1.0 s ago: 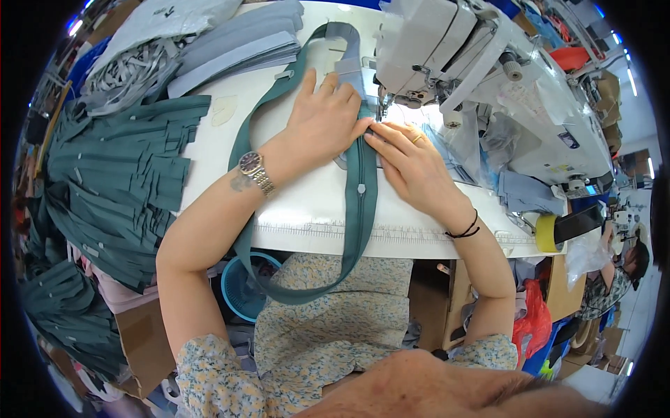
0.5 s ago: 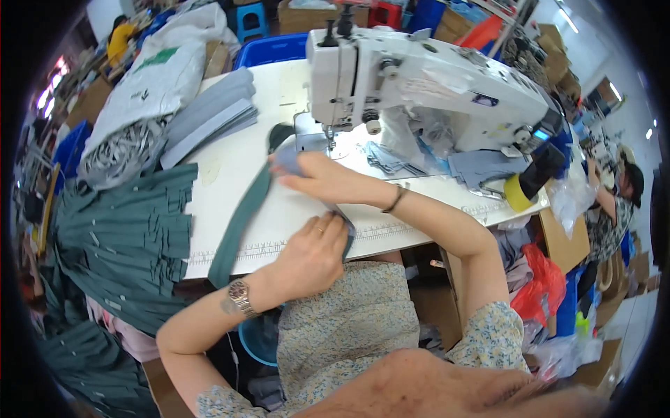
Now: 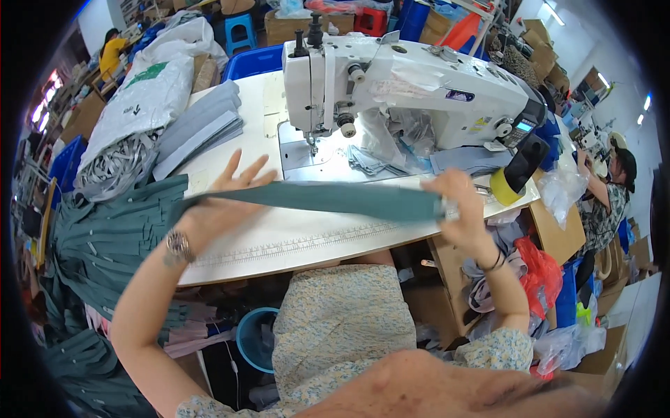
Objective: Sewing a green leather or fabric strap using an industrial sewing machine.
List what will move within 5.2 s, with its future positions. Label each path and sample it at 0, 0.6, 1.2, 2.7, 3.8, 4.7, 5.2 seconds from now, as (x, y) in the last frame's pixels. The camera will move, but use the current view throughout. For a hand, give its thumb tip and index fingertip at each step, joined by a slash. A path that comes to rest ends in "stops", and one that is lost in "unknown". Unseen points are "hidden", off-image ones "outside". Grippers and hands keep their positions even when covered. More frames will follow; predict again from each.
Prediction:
green zipper loop with gray fabric panel: (325, 199) (313, 210) (313, 192) (314, 193) (311, 176) (305, 191) (311, 194)
left hand: (257, 200)/(283, 186) (299, 218)/(310, 189) (313, 189)/(306, 161) (309, 175)/(306, 150) (305, 175)/(306, 153) (298, 177)/(293, 170) (305, 183)/(302, 174)
right hand: (434, 207)/(423, 185) (351, 248)/(339, 239) (332, 194)/(328, 185) (336, 217)/(328, 210) (335, 193)/(322, 173) (333, 190)/(321, 176) (333, 191)/(320, 178)

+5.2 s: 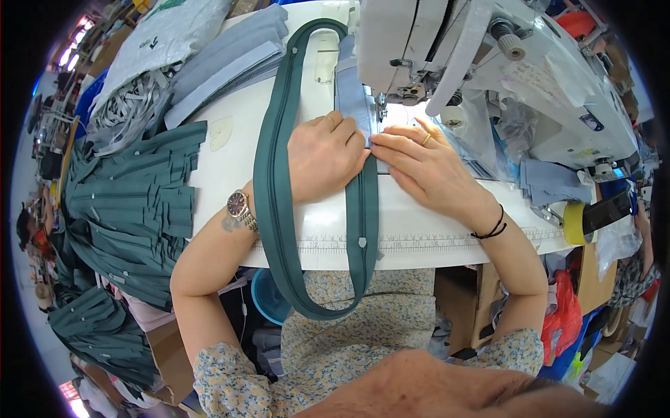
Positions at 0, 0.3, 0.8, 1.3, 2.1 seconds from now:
left hand: (357, 150)/(355, 137) (357, 144)/(361, 117) (369, 156)/(373, 121) (364, 158)/(370, 130) (367, 159)/(367, 131)
right hand: (392, 168)/(378, 150) (390, 168)/(377, 151) (394, 168)/(387, 157) stops

